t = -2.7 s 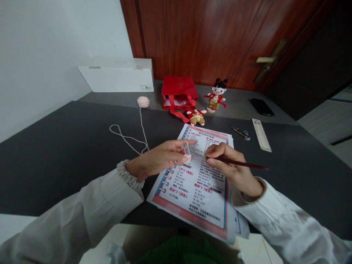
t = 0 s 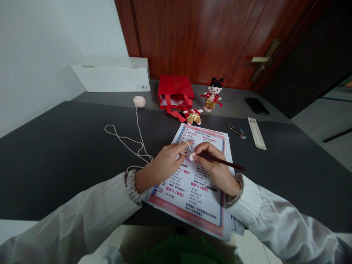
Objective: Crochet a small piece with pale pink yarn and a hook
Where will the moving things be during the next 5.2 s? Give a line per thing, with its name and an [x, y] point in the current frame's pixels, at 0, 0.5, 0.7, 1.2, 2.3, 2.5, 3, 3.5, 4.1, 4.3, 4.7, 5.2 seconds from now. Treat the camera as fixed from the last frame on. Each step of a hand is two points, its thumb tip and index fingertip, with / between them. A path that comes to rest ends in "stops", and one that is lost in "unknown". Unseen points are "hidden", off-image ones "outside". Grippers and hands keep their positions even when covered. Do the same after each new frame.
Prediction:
dark red crochet hook: [220, 161] [223, 164] [222, 160] [221, 160] [220, 173] [216, 176] [209, 180] [204, 185] [221, 160] [216, 175] [223, 160] [223, 157]
small pale pink crochet piece: [192, 157] [193, 156] [192, 156] [192, 155] [186, 152] [185, 152] [187, 153] [189, 153] [185, 149] stops
left hand: [186, 155]/[198, 147] [196, 158]/[194, 139] [197, 157]/[193, 138] [196, 157]/[190, 137] [189, 151]/[183, 134] [188, 151]/[181, 133] [189, 153]/[185, 135] [192, 152]/[185, 130] [186, 149]/[180, 123] [185, 150]/[182, 125] [185, 151]/[187, 129] [185, 150]/[187, 130]
right hand: [192, 156]/[198, 156] [194, 156]/[198, 157] [194, 156]/[198, 156] [197, 154]/[199, 156] [197, 162]/[197, 162] [195, 164]/[194, 166] [191, 163]/[189, 166] [192, 164]/[188, 167] [198, 152]/[201, 158] [196, 160]/[197, 164] [198, 154]/[200, 159] [200, 148]/[204, 156]

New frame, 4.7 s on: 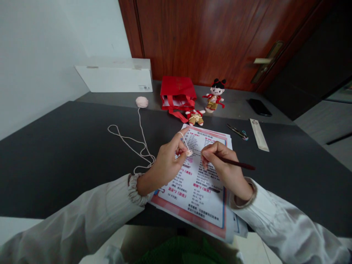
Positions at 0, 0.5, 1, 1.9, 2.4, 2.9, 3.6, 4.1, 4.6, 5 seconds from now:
dark red crochet hook: [228, 161] [228, 158] [222, 153] [226, 152] [239, 159] [235, 157] [226, 158] [228, 158] [223, 155] [233, 153]
small pale pink crochet piece: [189, 153] [188, 152] [192, 153] [192, 153] [190, 155] [192, 164] [198, 160] [199, 161] [202, 162] [205, 158]
left hand: [189, 152]/[191, 129] [188, 150]/[191, 131] [197, 153]/[193, 133] [198, 155]/[194, 132] [195, 157]/[200, 138] [197, 165]/[205, 147] [206, 162]/[198, 136] [205, 165]/[198, 138] [203, 162]/[201, 139] [210, 160]/[206, 136]
right hand: [202, 155]/[204, 161] [205, 149]/[208, 157] [207, 148]/[211, 152] [209, 147]/[214, 150] [214, 156]/[219, 158] [217, 158]/[223, 161] [203, 155]/[207, 156] [200, 160]/[207, 158] [203, 160]/[210, 155] [208, 158]/[215, 154]

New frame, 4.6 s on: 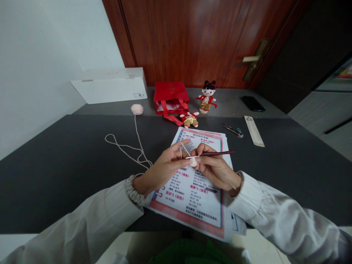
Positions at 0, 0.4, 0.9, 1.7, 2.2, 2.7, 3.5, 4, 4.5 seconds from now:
dark red crochet hook: [212, 154] [221, 152] [234, 144] [219, 180] [237, 159] [229, 150] stops
small pale pink crochet piece: [194, 162] [196, 158] [202, 151] [198, 153] [189, 153] [193, 157] [198, 159] [198, 159] [199, 156]
left hand: [195, 162]/[193, 140] [200, 160]/[197, 138] [208, 154]/[204, 127] [202, 153]/[200, 135] [195, 156]/[201, 134] [198, 159]/[202, 135] [203, 161]/[200, 161] [201, 162]/[200, 163] [204, 161]/[205, 164]
right hand: [194, 160]/[200, 155] [197, 158]/[205, 154] [209, 146]/[213, 147] [201, 163]/[199, 163] [209, 155]/[214, 155] [211, 151]/[215, 152] [210, 145]/[214, 149] [206, 146]/[209, 151] [206, 147]/[209, 150]

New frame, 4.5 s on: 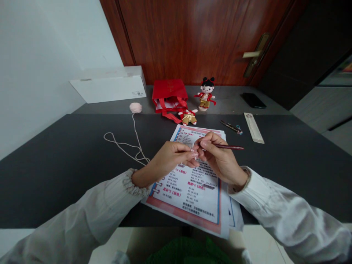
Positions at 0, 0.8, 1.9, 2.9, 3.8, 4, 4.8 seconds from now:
dark red crochet hook: [221, 146] [219, 137] [191, 140] [191, 137] hidden hidden hidden
small pale pink crochet piece: [194, 152] [187, 151] [178, 141] [182, 142] [182, 143] [183, 144] [179, 141]
pink stitch marker: hidden hidden hidden [189, 142] [186, 143] [187, 143] [182, 146]
left hand: [199, 156]/[200, 160] [190, 146]/[194, 152] [181, 137]/[185, 139] [185, 142]/[188, 149] [185, 144]/[186, 152] [186, 145]/[187, 153] [186, 140]/[188, 143]
right hand: [200, 142]/[203, 146] [206, 134]/[212, 148] [184, 153]/[184, 155] [185, 141]/[190, 153] [185, 141]/[188, 145] [186, 141]/[188, 144] [186, 149]/[181, 152]

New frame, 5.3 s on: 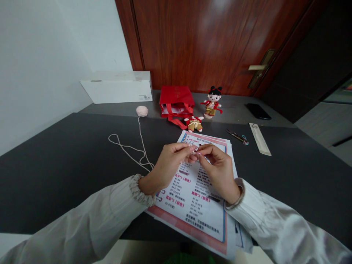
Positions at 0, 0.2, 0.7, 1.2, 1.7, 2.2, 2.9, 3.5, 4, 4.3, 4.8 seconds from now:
small pale pink crochet piece: [193, 150] [193, 150] [195, 149] [194, 147] [194, 148] [196, 151] [196, 152] [196, 154] stops
pink stitch marker: [196, 153] [199, 151] [205, 150] [205, 148] [204, 150] stops
left hand: [198, 148]/[200, 152] [198, 147]/[198, 152] [199, 149]/[198, 152] [198, 148]/[196, 150] [197, 149]/[198, 149] [195, 154]/[198, 157] [195, 155]/[200, 158] [196, 155]/[200, 158] [197, 157]/[202, 160] stops
right hand: [196, 154]/[198, 157] [197, 151]/[200, 153] [201, 150]/[203, 153] [202, 149]/[205, 152] [200, 151]/[203, 155] [199, 153]/[204, 155] [200, 153]/[206, 154] [200, 155]/[206, 156] stops

